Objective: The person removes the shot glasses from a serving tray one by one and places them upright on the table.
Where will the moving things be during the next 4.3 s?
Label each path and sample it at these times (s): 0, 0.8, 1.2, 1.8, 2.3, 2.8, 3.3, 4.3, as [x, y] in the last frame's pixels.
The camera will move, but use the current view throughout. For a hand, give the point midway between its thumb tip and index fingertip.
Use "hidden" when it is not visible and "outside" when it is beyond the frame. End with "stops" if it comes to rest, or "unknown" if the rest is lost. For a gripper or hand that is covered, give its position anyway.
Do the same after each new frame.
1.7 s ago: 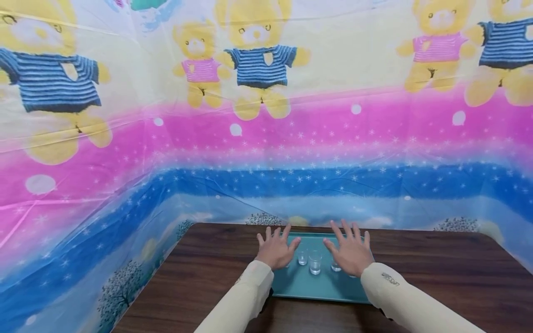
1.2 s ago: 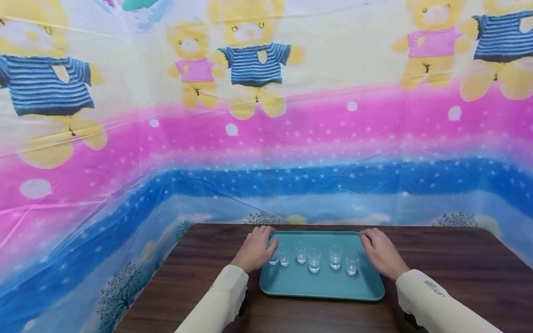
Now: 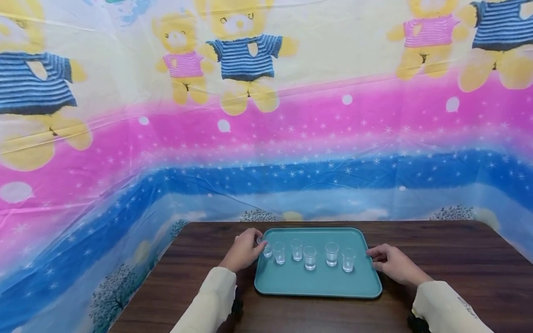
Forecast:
clear shot glass: [266, 248] [253, 233] [254, 230] stops
clear shot glass: [280, 254] [280, 254] [280, 254] [280, 254] [280, 254] [279, 254] [278, 252] [249, 240]
left hand: [260, 236] [250, 225] [250, 223] [254, 221] [266, 235] [274, 243] [272, 241] [246, 233]

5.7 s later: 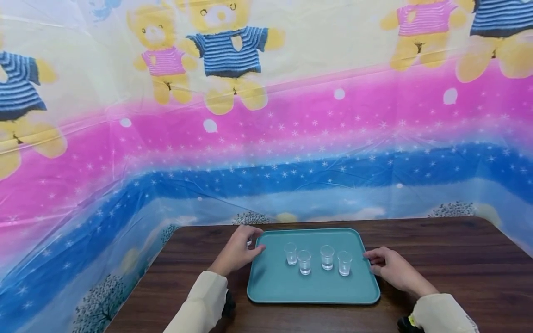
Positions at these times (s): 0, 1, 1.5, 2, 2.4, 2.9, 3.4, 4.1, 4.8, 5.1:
clear shot glass: [291, 254] [291, 254] [290, 256] [277, 253] [255, 252] [241, 255] stops
left hand: [260, 236] [287, 244] [285, 243] [272, 241] [252, 242] [237, 246] [237, 246] [261, 243] [298, 250] [299, 252]

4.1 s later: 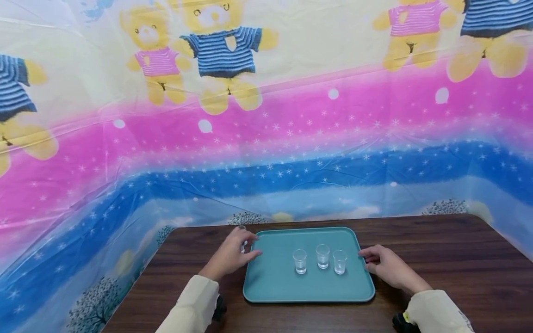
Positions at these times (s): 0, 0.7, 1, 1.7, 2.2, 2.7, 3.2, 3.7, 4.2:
clear shot glass: [300, 262] [300, 262] [301, 262] [280, 260] [249, 259] [230, 264] stops
left hand: [257, 243] [293, 249] [295, 251] [275, 248] [244, 247] [226, 253] [228, 255] [231, 250] [258, 248]

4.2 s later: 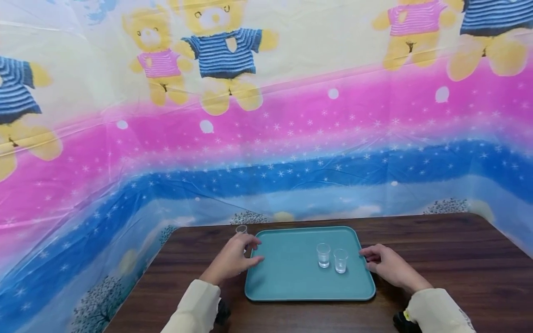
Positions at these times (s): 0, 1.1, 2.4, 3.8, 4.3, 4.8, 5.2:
clear shot glass: [323, 256] [323, 256] [291, 261] [231, 273] stops
left hand: [259, 247] [316, 245] [285, 248] [227, 261] [227, 264] [232, 256] [252, 253]

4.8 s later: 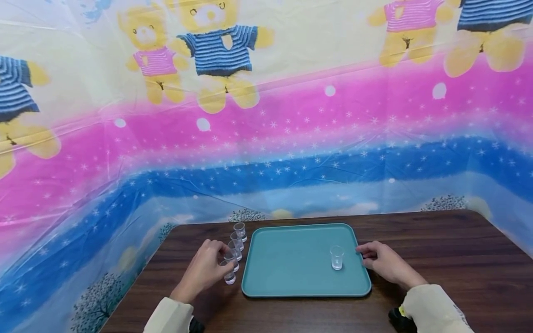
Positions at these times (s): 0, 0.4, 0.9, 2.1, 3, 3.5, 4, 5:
clear shot glass: [336, 258] [336, 258] [336, 258] [336, 259] [309, 257] [283, 262] [257, 268] [222, 282]
left hand: [229, 253] [249, 250] [278, 252] [328, 248] [304, 245] [279, 250] [254, 257] [218, 272]

